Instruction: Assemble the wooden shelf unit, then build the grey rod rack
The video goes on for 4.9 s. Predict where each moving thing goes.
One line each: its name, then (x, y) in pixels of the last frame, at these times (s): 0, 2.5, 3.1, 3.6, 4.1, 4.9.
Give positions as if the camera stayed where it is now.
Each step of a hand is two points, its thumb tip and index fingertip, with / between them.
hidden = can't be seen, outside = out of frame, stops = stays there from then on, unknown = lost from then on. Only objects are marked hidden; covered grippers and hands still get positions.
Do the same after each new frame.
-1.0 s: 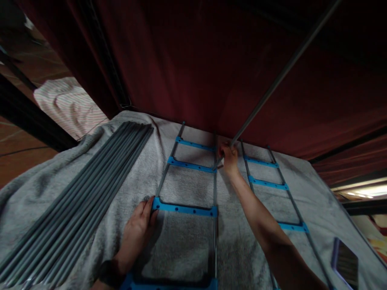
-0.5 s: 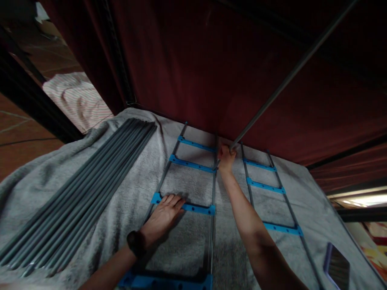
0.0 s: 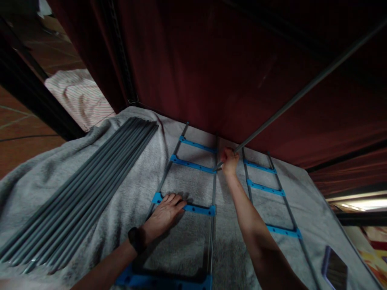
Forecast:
grey metal rod: (290, 105) (265, 119) stops
grey metal rod: hidden (274, 121) (268, 117) (272, 106) (266, 91) hidden
left hand: (183, 211)/(188, 207) (181, 167)/(185, 161) stops
right hand: (226, 148)/(227, 158) (259, 122)/(256, 129) (249, 119)/(248, 128) (231, 127)/(232, 134) (225, 126)/(227, 135) unknown

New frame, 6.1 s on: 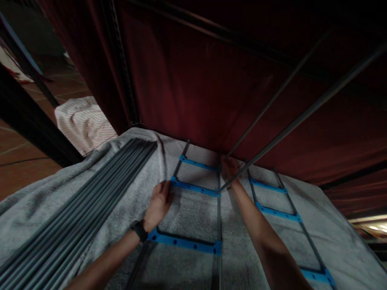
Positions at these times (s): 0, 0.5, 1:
grey metal rod: (290, 128) (317, 139) hidden
grey metal rod: (269, 105) (283, 119) hidden
left hand: (172, 194)/(174, 182) (173, 195)/(171, 192) unknown
right hand: (224, 159)/(226, 161) (223, 211)/(222, 203) (208, 205)/(207, 201)

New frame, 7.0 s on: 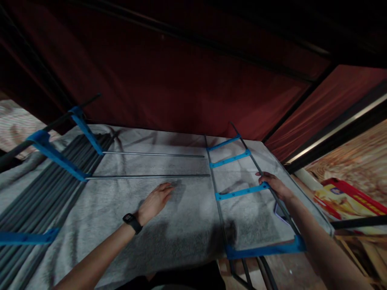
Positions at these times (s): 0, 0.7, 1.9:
grey ladder-like side frame with blue brackets: (236, 175) (226, 189) (227, 185)
left hand: (170, 196)/(175, 191) (196, 222)/(203, 212) (214, 220)/(219, 217)
right hand: (259, 181)/(256, 178) (242, 186)/(240, 183) (222, 182)/(223, 175)

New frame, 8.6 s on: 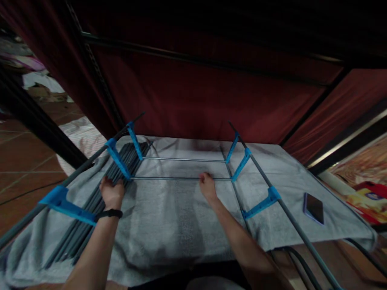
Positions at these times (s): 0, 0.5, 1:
grey ladder-like side frame with blue brackets: hidden (99, 184) (123, 180)
grey ladder-like side frame with blue brackets: (250, 184) (253, 183) (265, 180)
grey metal rod: (182, 179) (179, 177) (195, 174)
grey metal rod: (184, 160) (184, 156) (196, 155)
right hand: (203, 180)/(201, 177) (233, 176)/(234, 174) (244, 172)/(243, 172)

